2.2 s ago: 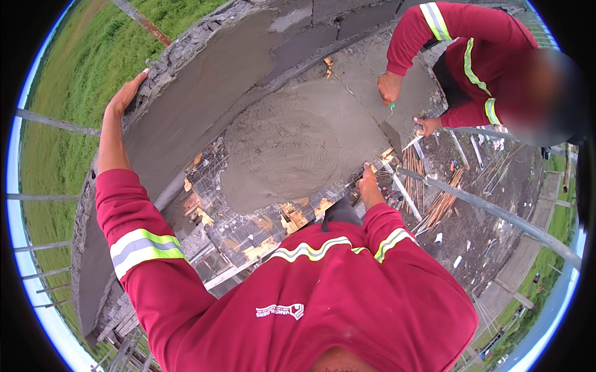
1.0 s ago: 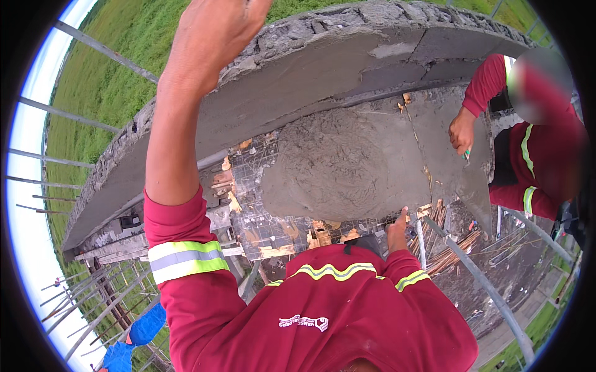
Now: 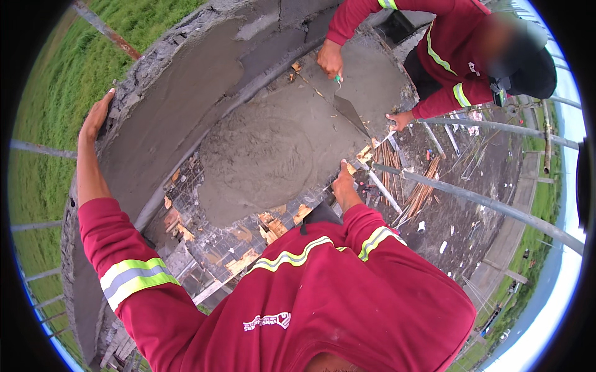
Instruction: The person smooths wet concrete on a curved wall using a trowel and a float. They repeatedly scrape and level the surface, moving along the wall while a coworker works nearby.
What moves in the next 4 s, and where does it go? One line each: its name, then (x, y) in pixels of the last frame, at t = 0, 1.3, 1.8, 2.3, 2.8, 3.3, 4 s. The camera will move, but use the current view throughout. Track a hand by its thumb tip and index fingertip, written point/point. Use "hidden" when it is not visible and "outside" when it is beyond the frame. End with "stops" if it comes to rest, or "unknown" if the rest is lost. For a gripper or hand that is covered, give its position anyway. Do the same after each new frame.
right hand: (343, 158)/(341, 168) (342, 159)/(340, 169) (343, 159)/(341, 169) (342, 159)/(341, 171) (341, 160)/(341, 169) (354, 150)/(353, 157) (357, 149)/(355, 157)

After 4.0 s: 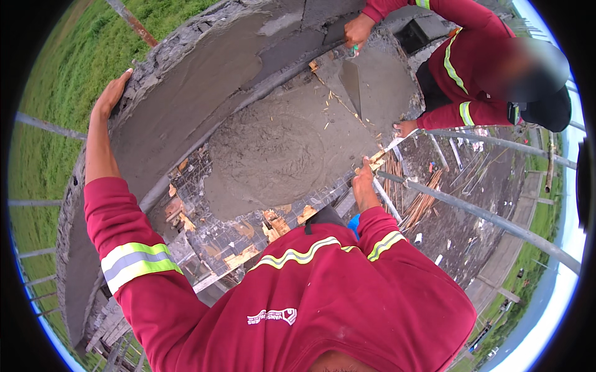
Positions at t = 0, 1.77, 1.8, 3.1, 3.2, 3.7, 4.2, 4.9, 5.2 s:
left hand: (130, 69)/(131, 84) (129, 69)/(129, 85) (129, 69)/(128, 85) (127, 72)/(126, 87) (127, 71)/(126, 86) (129, 71)/(129, 83) (132, 70)/(129, 77) (112, 92)/(111, 95) (112, 92)/(113, 93)
right hand: (365, 155)/(363, 162) (361, 160)/(359, 167) (361, 160)/(359, 166) (359, 159)/(355, 168) (360, 160)/(355, 168) (361, 160)/(356, 170) (362, 158)/(356, 164) (357, 168)/(353, 177) (356, 167)/(351, 177)

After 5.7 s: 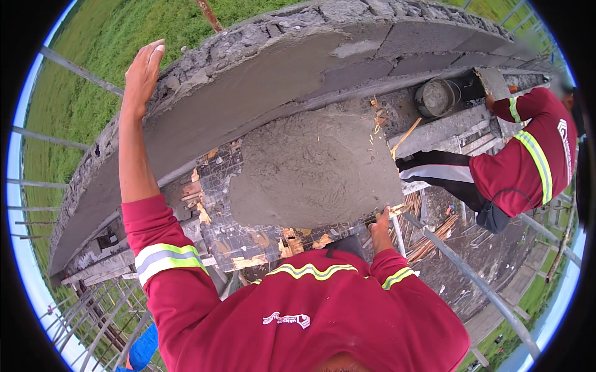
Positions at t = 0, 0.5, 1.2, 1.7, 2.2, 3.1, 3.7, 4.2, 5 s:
left hand: (155, 46)/(157, 45) (199, 175)/(193, 182) (192, 186)/(191, 182) (190, 197)/(184, 189) (196, 189)/(189, 183) (195, 184)/(196, 186) (198, 184)/(194, 185) (191, 188)/(194, 190) (194, 184)/(192, 190)
right hand: (389, 205)/(380, 209) (392, 208)/(382, 212) (388, 209)/(383, 213) (389, 210)/(385, 214) (388, 208)/(380, 210) (373, 1)/outside outside outside outside

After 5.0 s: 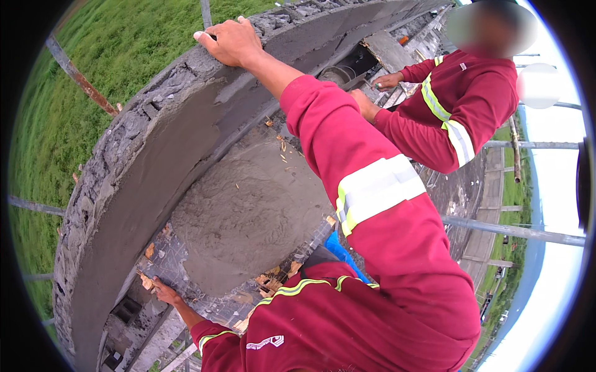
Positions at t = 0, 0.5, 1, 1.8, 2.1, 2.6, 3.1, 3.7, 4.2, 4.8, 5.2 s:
right hand: (198, 37)/(206, 33) (208, 31)/(218, 35) (213, 28)/(220, 24) (206, 30)/(217, 31) (201, 34)/(210, 36) (198, 37)/(206, 35) (200, 35)/(206, 32) (200, 35)/(206, 32) (204, 34)/(213, 40) (210, 31)/(217, 35) (207, 29)/(217, 32)

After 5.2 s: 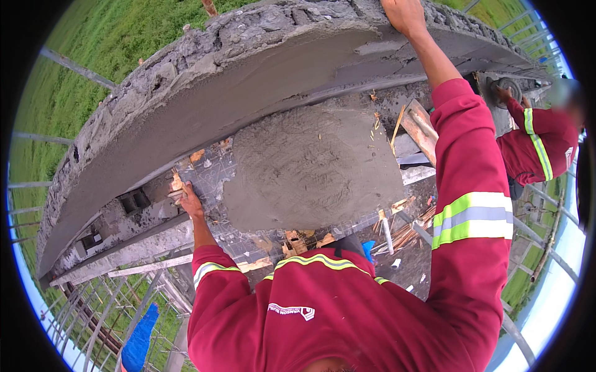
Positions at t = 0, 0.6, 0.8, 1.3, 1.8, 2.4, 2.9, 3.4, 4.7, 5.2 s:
wooden plastering float: (421, 132) (421, 132) (421, 132) (421, 132) (421, 132) (421, 132) (421, 132) (421, 132) (419, 130) (404, 117)
right hand: outside outside outside outside outside outside outside outside (433, 142)/(434, 133) (407, 109)/(410, 103)

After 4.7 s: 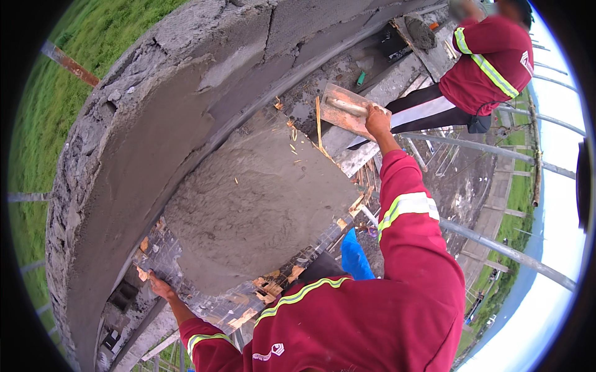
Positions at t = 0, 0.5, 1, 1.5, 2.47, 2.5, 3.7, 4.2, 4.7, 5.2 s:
plywood mortar board: (247, 221) (247, 223) (247, 219) (248, 212) (233, 231) (233, 231) (245, 211) (244, 221) (242, 224) (250, 216)
wooden plastering float: (350, 111) (327, 105) (311, 116) (311, 116) (311, 116) (311, 116) (311, 116) (311, 116) (311, 116) hidden
left hand: (150, 272)/(151, 271) (149, 274)/(150, 273) (152, 272)/(151, 269) (155, 266)/(152, 265) (154, 262)/(159, 264) (155, 262)/(159, 264) (151, 264)/(152, 264) (158, 260)/(159, 263) stops
right hand: (370, 117)/(368, 106) (327, 95)/(329, 86) (290, 21)/(293, 9) outside/(200, 9) outside outside outside/(201, 3) outside outside outside

